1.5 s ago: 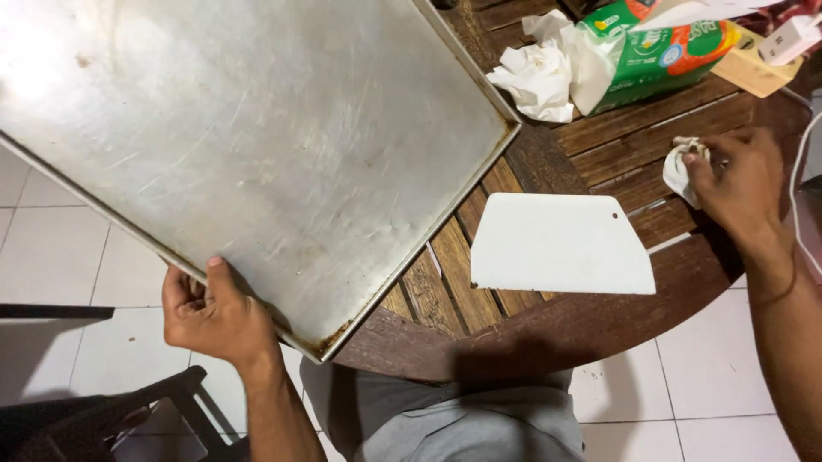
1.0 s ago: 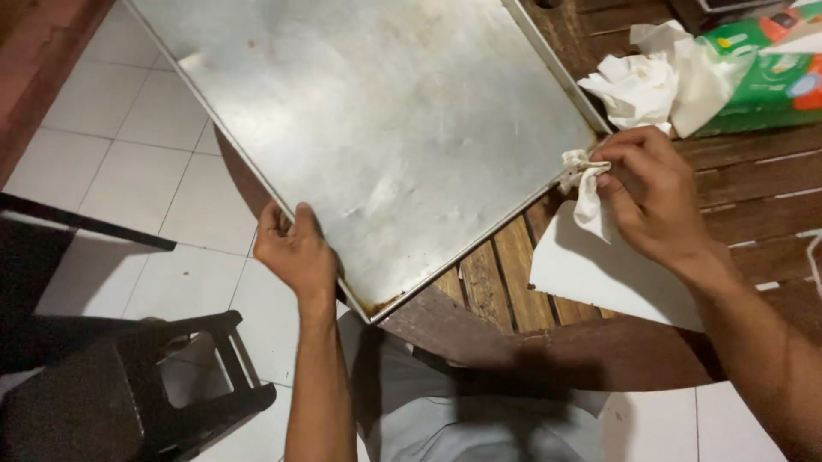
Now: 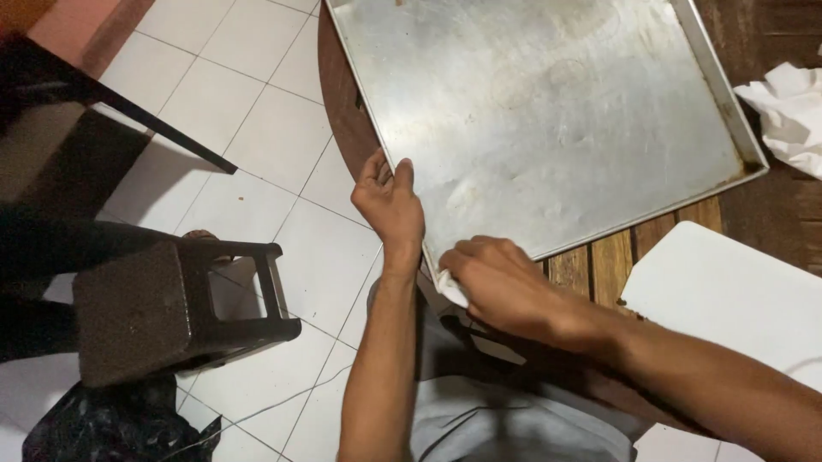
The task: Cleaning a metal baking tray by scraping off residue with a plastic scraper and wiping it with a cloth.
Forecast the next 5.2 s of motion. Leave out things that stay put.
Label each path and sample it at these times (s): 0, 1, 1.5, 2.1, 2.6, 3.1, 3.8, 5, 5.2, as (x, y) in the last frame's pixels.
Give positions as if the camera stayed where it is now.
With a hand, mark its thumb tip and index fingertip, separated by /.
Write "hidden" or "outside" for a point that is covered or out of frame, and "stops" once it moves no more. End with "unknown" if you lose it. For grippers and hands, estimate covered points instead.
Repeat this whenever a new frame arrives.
large metal baking tray: (533, 90) (532, 91) (526, 94) (525, 97) (524, 98) (526, 99) (524, 112) stops
crumpled stained paper towel: (453, 287) (483, 272) (551, 267) (601, 276) (742, 260) (706, 282) (572, 313) (580, 319) (613, 283)
right hand: (465, 285)/(454, 278) (480, 263)/(468, 253) (564, 261)/(569, 247) (635, 253)/(626, 257) (799, 237)/(802, 224) (597, 307)/(594, 274) (488, 348)/(480, 337) (599, 391)/(571, 363) (625, 331)/(624, 300)

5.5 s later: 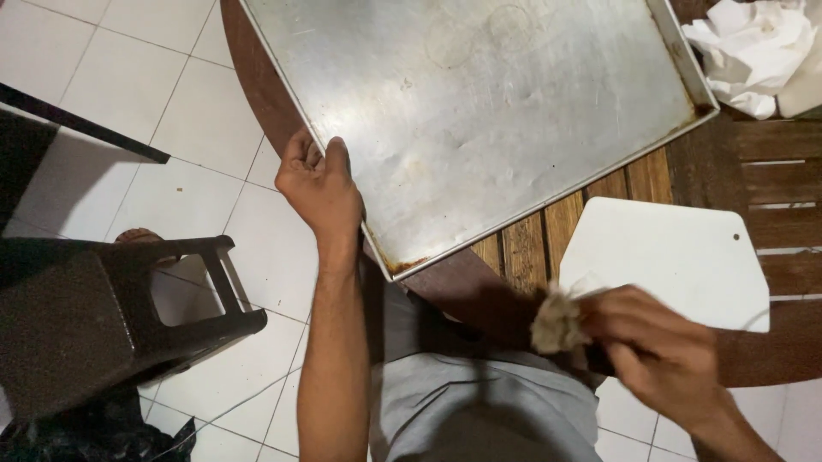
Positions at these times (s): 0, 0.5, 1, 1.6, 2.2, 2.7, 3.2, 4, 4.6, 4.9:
large metal baking tray: (462, 67) (460, 65) (460, 66) (460, 61) (450, 45) (437, 33) (455, 34) (461, 34) (475, 33) (473, 35)
crumpled stained paper towel: (561, 321) (573, 309) (633, 294) (647, 235) (541, 188) (562, 166) (403, 276) (393, 246) (399, 252) (400, 253)
white plastic scraper: (664, 263) (655, 262) (637, 255) (631, 262) stops
left hand: (331, 141)/(331, 138) (331, 142)/(329, 133) (331, 143)/(328, 129) (332, 141)/(329, 132) (315, 145)/(272, 119) (320, 156)/(283, 134) (320, 138)/(283, 114) (329, 142)/(293, 118) (336, 148)/(303, 126) (339, 149)/(302, 129)
right hand: (600, 326)/(583, 332) (549, 355)/(551, 339) (636, 316)/(640, 296) (640, 267)/(647, 256) (526, 217)/(513, 203) (594, 172)/(572, 155) (409, 272)/(388, 270) (400, 269)/(404, 260) (411, 263)/(405, 262) (411, 266)/(411, 268)

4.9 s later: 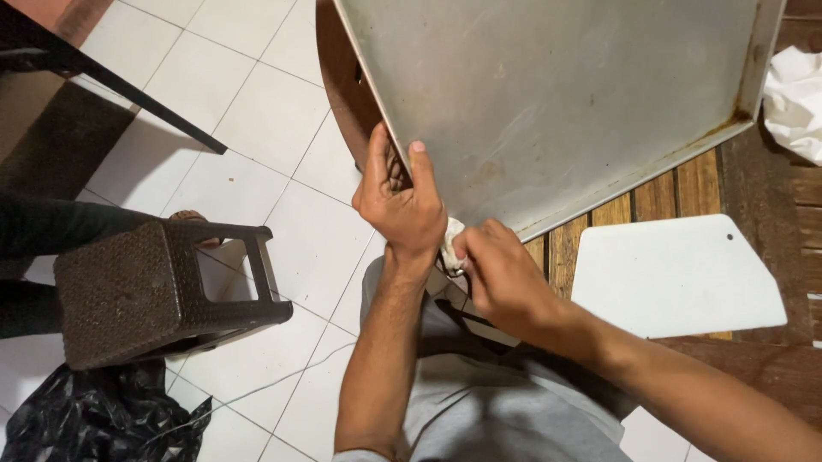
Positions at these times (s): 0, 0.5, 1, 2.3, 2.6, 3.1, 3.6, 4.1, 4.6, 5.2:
large metal baking tray: (550, 58) (552, 58) (549, 56) (561, 64) (570, 63) (555, 63) (571, 66) (575, 62) (566, 65) (575, 64)
crumpled stained paper towel: (453, 246) (457, 244) (475, 255) (468, 264) (457, 270) (468, 253) (478, 251) (470, 264) (590, 151) (492, 238)
left hand: (415, 146)/(387, 125) (418, 149)/(390, 129) (419, 148)/(390, 125) (422, 149)/(396, 127) (428, 147)/(404, 125) (421, 149)/(392, 127) (425, 144)/(397, 122) (426, 144)/(402, 120) (427, 143)/(398, 119) (431, 139)/(409, 114)
right hand: (462, 260)/(462, 261) (468, 261)/(464, 254) (473, 280)/(473, 249) (480, 256)/(468, 265) (472, 262)/(465, 278) (481, 245)/(478, 260) (486, 248)/(486, 248) (477, 254)/(474, 258) (608, 168)/(617, 161) (551, 267)/(492, 250)

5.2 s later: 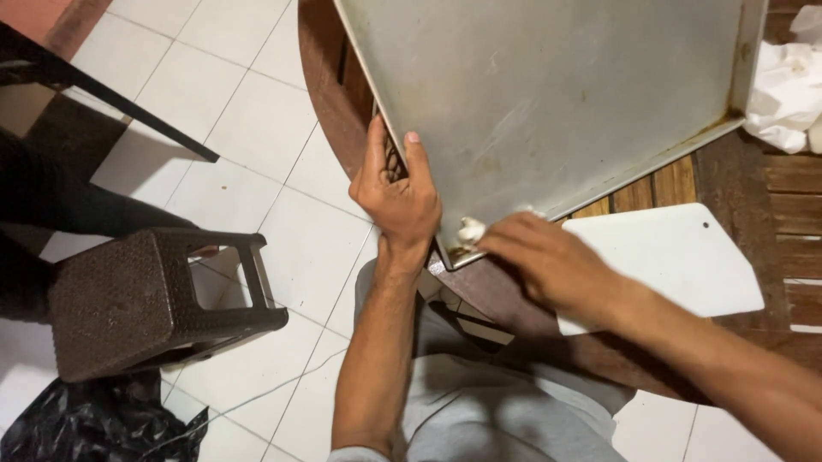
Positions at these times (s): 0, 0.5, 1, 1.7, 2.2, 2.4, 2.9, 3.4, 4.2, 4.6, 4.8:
large metal baking tray: (539, 58) (537, 52) (554, 60) (554, 64) (537, 59) (528, 58) (488, 49) (496, 47) (495, 55) (484, 58) (477, 56)
crumpled stained paper towel: (473, 232) (525, 189) (448, 250) (450, 268) (606, 169) (586, 181) (530, 206) (486, 214) (442, 232) (641, 134) (648, 120)
left hand: (406, 134)/(383, 110) (404, 148)/(379, 126) (411, 151)/(383, 132) (411, 153)/(382, 136) (403, 150)/(373, 130) (404, 155)/(374, 138) (386, 159)/(358, 142) (382, 159)/(353, 143) (373, 159)/(348, 143) (361, 158)/(328, 143) (361, 160)/(330, 147)
right hand: (530, 259)/(472, 244) (551, 218)/(554, 178) (458, 257)/(444, 263) (468, 263)/(444, 267) (625, 174)/(617, 156) (577, 212)/(578, 191) (551, 208)/(536, 212) (502, 225)/(494, 218) (472, 247)/(447, 229) (657, 162)/(641, 134) (669, 126)/(654, 114)

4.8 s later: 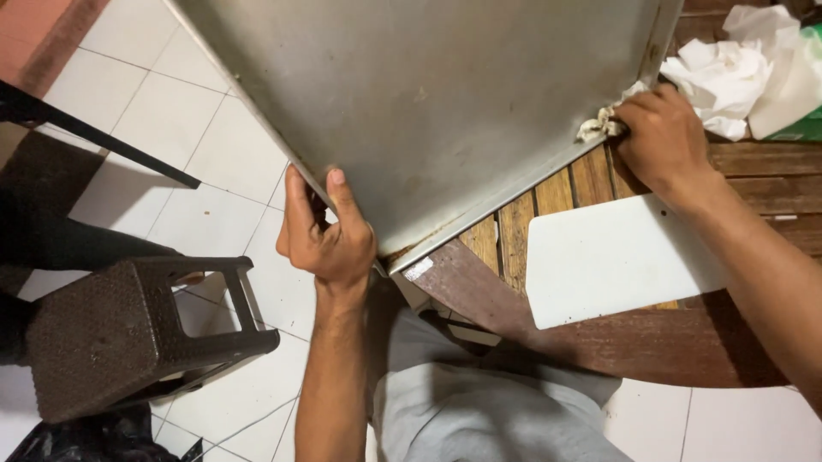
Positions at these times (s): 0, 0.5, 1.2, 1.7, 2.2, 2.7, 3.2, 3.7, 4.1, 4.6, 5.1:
large metal baking tray: (430, 71) (417, 68) (425, 75) (426, 74) (448, 78) (456, 81) (474, 86) (482, 68) (482, 60) (468, 55) (472, 69)
crumpled stained paper towel: (606, 119) (551, 147) (643, 96) (530, 173) (501, 209) (399, 148) (391, 230) (346, 151) (302, 38) (312, 102) (375, 234)
left hand: (330, 174)/(298, 163) (333, 181)/(303, 173) (335, 183)/(309, 172) (334, 179)/(304, 169) (332, 167)/(299, 152) (348, 176)/(315, 157) (352, 175)/(341, 166) (354, 169)/(338, 154) (353, 173)/(355, 161) (353, 173)/(355, 174) (325, 167)/(343, 172)
right hand: (625, 124)/(611, 114) (544, 175)/(547, 174) (654, 111)/(648, 98) (539, 197)/(520, 195) (501, 217)/(497, 192) (399, 172)/(394, 161) (396, 262)/(416, 274) (351, 140)/(357, 148) (324, 34)/(322, 39) (328, 117)/(334, 119) (387, 232)/(399, 238)

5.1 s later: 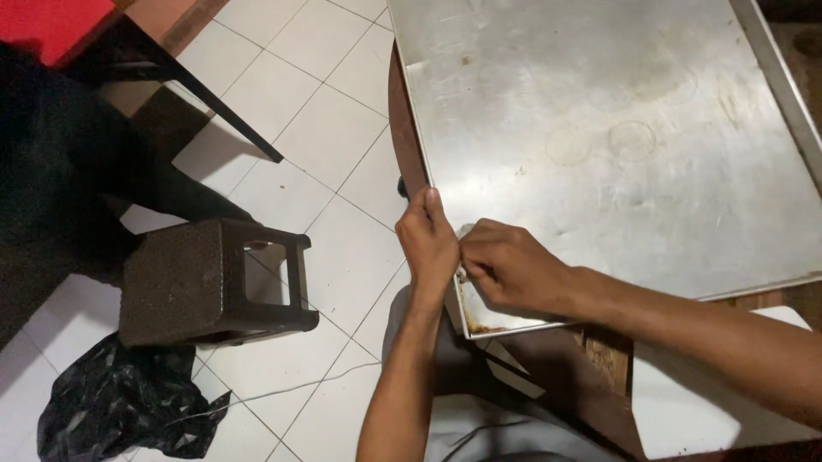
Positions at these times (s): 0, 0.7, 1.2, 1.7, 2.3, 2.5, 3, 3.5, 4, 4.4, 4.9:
large metal baking tray: (604, 128) (612, 143) (611, 141) (612, 151) stops
crumpled stained paper towel: (462, 269) (495, 294) (500, 268) (464, 197) (469, 282) (482, 311) (460, 243) (467, 300) (469, 314) (470, 326) (471, 311)
left hand: (428, 193)/(441, 199) (440, 191)/(445, 196) (445, 186)/(446, 196) (443, 179)/(442, 185) (438, 169)/(444, 175) (432, 172)/(440, 174) (432, 174)/(447, 182) stops
right hand: (474, 270)/(486, 280) (500, 274)/(512, 278) (520, 250)/(514, 248) (476, 197)/(471, 203) (473, 310)/(474, 295) (476, 334)/(484, 307) (460, 248)/(482, 256) (468, 297)/(483, 300) (467, 286)/(488, 292) (469, 318)/(492, 328) (468, 311)/(487, 311)

